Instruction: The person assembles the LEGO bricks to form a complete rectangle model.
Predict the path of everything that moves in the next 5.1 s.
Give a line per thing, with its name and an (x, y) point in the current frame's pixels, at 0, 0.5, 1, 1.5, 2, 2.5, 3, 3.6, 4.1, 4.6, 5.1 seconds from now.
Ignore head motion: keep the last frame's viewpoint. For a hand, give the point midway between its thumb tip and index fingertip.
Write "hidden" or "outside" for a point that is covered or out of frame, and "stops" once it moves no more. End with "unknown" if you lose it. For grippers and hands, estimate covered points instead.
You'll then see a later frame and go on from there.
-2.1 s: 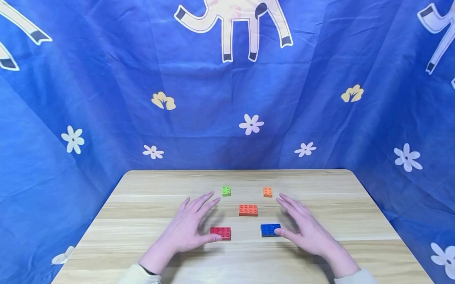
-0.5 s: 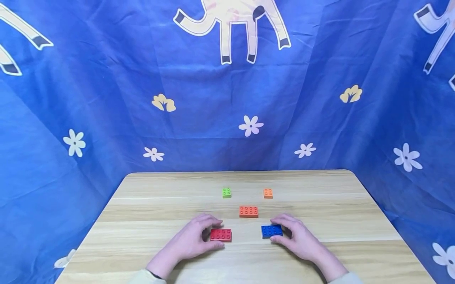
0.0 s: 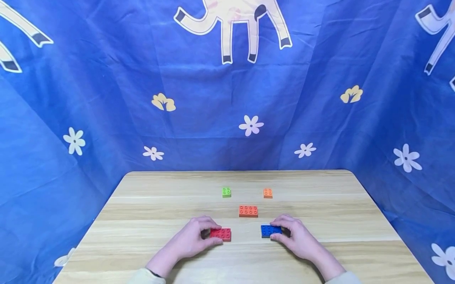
long red brick: (221, 234) (223, 233) (227, 233) (232, 232) (235, 232) (238, 232) stops
long blue brick: (271, 231) (271, 231) (269, 231) (266, 231) (262, 231) (260, 231) (259, 230) (259, 230) (261, 233) stops
left hand: (210, 236) (212, 235) (216, 235) (221, 234) (225, 233) (228, 234) stops
right hand: (258, 232) (258, 232) (255, 231) (252, 231) (249, 232) (246, 233) (245, 232) (245, 232) (245, 216) (239, 211) (238, 211)

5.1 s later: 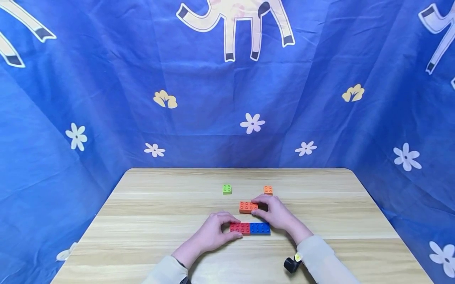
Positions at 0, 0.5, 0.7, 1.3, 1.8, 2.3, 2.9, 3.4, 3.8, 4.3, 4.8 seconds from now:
long orange brick: (249, 207) (249, 208) (250, 211) (251, 219) (250, 224) stops
right hand: (239, 208) (239, 209) (240, 212) (241, 220) (240, 225) stops

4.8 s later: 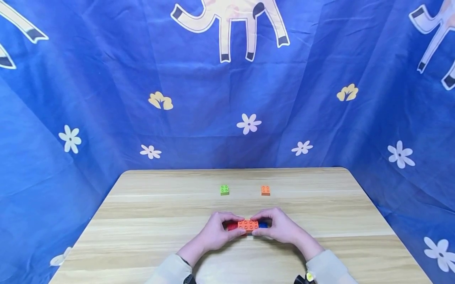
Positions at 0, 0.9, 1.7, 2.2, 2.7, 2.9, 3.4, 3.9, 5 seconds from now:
small orange square brick: (265, 190) (265, 190) (265, 190) (265, 190) (266, 190) (266, 191) (267, 194) (267, 199) (265, 209)
right hand: (239, 228) (252, 204) (254, 191) (253, 192) (254, 191) (254, 193) (254, 196) (253, 200) (251, 210)

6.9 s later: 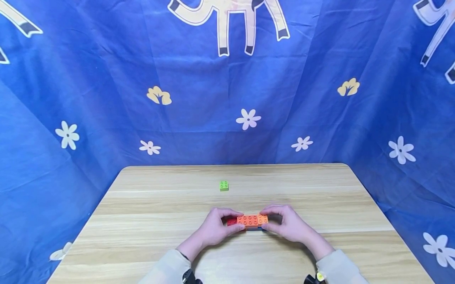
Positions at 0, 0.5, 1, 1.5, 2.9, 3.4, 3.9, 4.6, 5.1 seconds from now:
left hand: (233, 222) (233, 222) (233, 222) (233, 222) (220, 201) (214, 189) stops

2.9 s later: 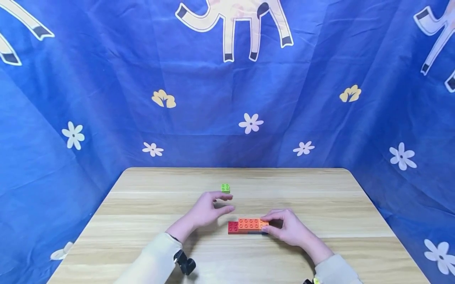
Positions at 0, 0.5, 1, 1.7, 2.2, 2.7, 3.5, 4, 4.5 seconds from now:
small green square brick: (225, 188) (225, 188) (225, 188) (226, 188) (224, 189) (222, 189) (225, 203) (229, 215) (232, 220)
left hand: (221, 203) (215, 191) (217, 189) (217, 189) (216, 189) (213, 190) (217, 204) (222, 215) (224, 221)

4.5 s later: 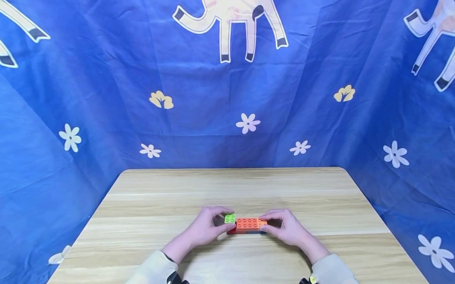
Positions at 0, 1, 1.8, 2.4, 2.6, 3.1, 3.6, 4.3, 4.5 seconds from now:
long red brick: (235, 232) (235, 232) (235, 232) (239, 230) (239, 229) (238, 225) (240, 225) (237, 222) (237, 221)
long blue brick: (256, 232) (256, 232) (256, 232) (255, 231) (256, 231) (255, 226) (257, 225) stops
long orange brick: (247, 224) (248, 224) (247, 224) (247, 224) (247, 222) (247, 218) (247, 216) stops
small orange square brick: (262, 223) (263, 223) (262, 223) (261, 224) (262, 221) (262, 218) (262, 217) stops

